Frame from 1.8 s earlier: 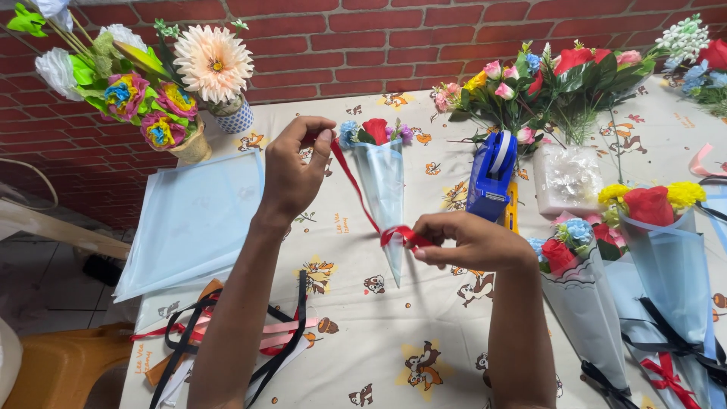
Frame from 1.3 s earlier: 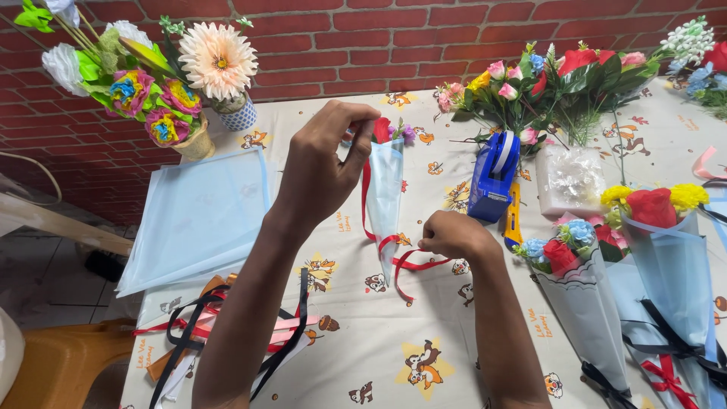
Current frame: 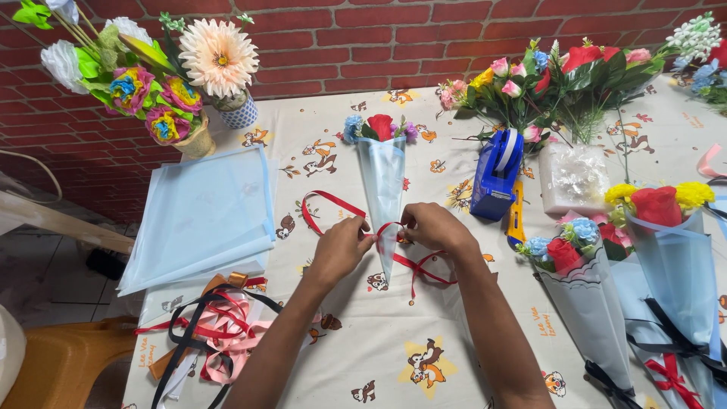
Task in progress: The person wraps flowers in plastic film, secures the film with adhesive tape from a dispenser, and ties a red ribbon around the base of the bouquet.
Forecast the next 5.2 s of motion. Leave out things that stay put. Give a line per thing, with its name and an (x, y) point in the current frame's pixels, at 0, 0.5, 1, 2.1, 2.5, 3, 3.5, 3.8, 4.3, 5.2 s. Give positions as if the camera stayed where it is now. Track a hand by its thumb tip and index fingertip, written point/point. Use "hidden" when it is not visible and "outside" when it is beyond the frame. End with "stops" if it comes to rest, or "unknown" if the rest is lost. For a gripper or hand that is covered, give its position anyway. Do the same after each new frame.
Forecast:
left hand: (372, 241)/(367, 232) (374, 234)/(372, 232) (382, 230)/(375, 227) (394, 230)/(395, 225) (394, 234)/(392, 223) (381, 232)/(380, 227) (379, 228)/(374, 228) (381, 227)/(374, 228) (379, 236)/(378, 227) (375, 242)/(373, 240)
right hand: (405, 235)/(404, 225) (405, 237)/(401, 225) (400, 229)/(400, 216) (403, 243)/(398, 230) (403, 235)/(408, 230) (403, 234)/(407, 230) (407, 238)/(404, 227) (394, 229)/(390, 227) (401, 223)/(401, 224) (406, 267)/(410, 258)

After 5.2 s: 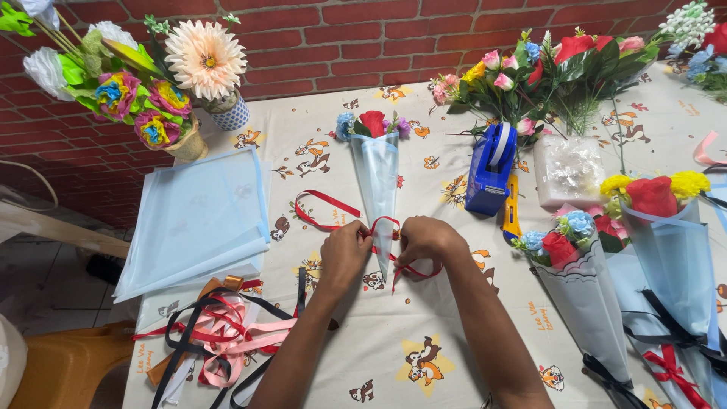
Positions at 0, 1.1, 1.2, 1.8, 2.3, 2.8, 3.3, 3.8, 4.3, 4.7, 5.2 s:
red rose bouquet with blue and purple flowers in light blue film: (376, 176) (376, 176) (376, 176) (376, 176) (375, 175) (373, 175) (371, 175) (369, 175) (369, 190) stops
left hand: (368, 240)/(366, 237) (386, 247)/(369, 234) (387, 246)/(371, 234) (387, 247)/(372, 234) (385, 247)/(370, 233) (384, 246)/(369, 233) (383, 246)/(369, 233) (385, 243)/(369, 234) (346, 208)/(348, 198) (347, 202)/(345, 200) (352, 112)/(355, 112)
right hand: (401, 263)/(405, 254) (417, 237)/(424, 240) (427, 234)/(433, 238) (448, 206)/(450, 213) (451, 189)/(451, 195) (458, 192)/(457, 195) (461, 198)/(455, 192) (492, 189)/(471, 179) (453, 204)/(442, 190) (471, 175)/(450, 179) (424, 152)/(416, 143)

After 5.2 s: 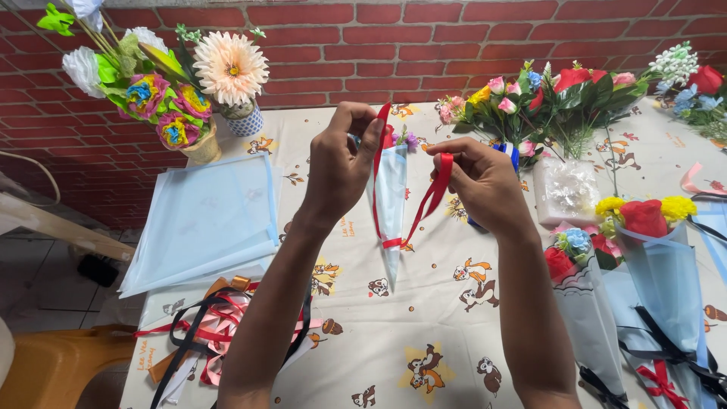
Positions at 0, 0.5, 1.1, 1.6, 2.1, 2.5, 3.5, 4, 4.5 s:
left hand: (377, 121)/(378, 122) (420, 124)/(423, 114) (419, 124)/(426, 118) (383, 98)/(386, 93) (350, 73)/(353, 73) (297, 99)/(299, 96) (349, 222)/(351, 203) (382, 244)/(386, 240) (392, 236)/(393, 232)
right hand: (436, 161)/(428, 153) (436, 133)/(425, 141) (419, 138)/(411, 154) (437, 132)/(428, 140) (438, 155)/(436, 159) (465, 165)/(463, 160) (454, 233)/(457, 214) (399, 247)/(399, 242) (398, 250)/(398, 236)

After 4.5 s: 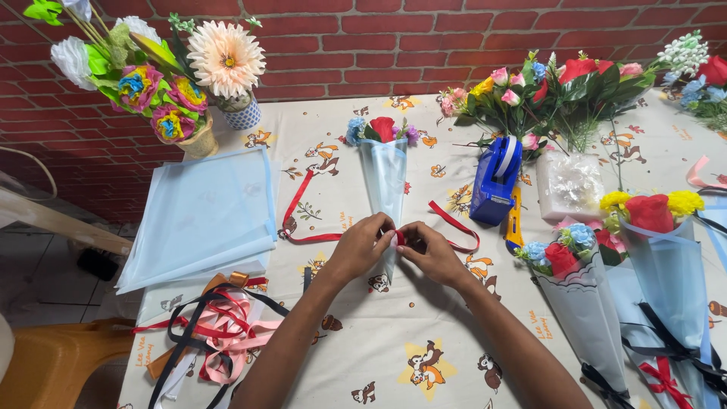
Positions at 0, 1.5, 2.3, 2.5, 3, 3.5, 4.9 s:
red satin ribbon: (398, 237) (399, 236) (395, 237) (395, 238) (396, 238) (394, 250) (382, 246)
left hand: (392, 235)/(393, 230) (385, 248)/(384, 241) (381, 243)/(380, 238) (376, 240)/(376, 234) (382, 245)/(381, 238) (382, 238)/(379, 235) (352, 233)/(355, 232)
right hand: (398, 249)/(398, 235) (405, 245)/(406, 235) (407, 247)/(405, 237) (411, 246)/(408, 236) (419, 249)/(410, 233) (423, 234)/(419, 229) (454, 228)/(451, 228)

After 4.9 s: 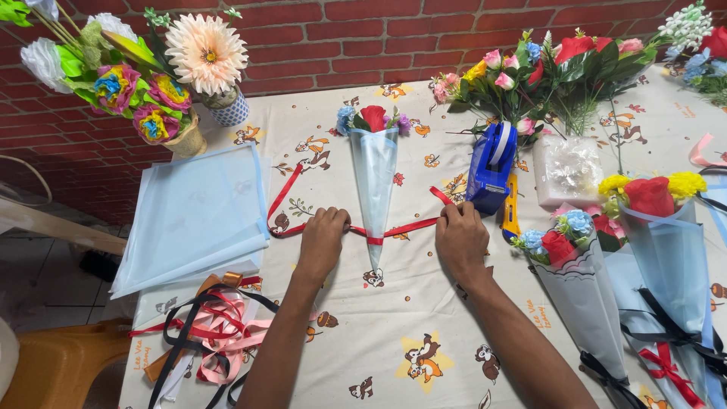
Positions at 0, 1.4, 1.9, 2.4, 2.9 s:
left hand: (344, 227)/(347, 225) (384, 240)/(380, 245) (386, 236)/(384, 242) stops
right hand: (448, 217)/(445, 217) (382, 261)/(391, 243) (384, 261)/(392, 247) (382, 271)/(388, 257) (403, 240)/(405, 234)

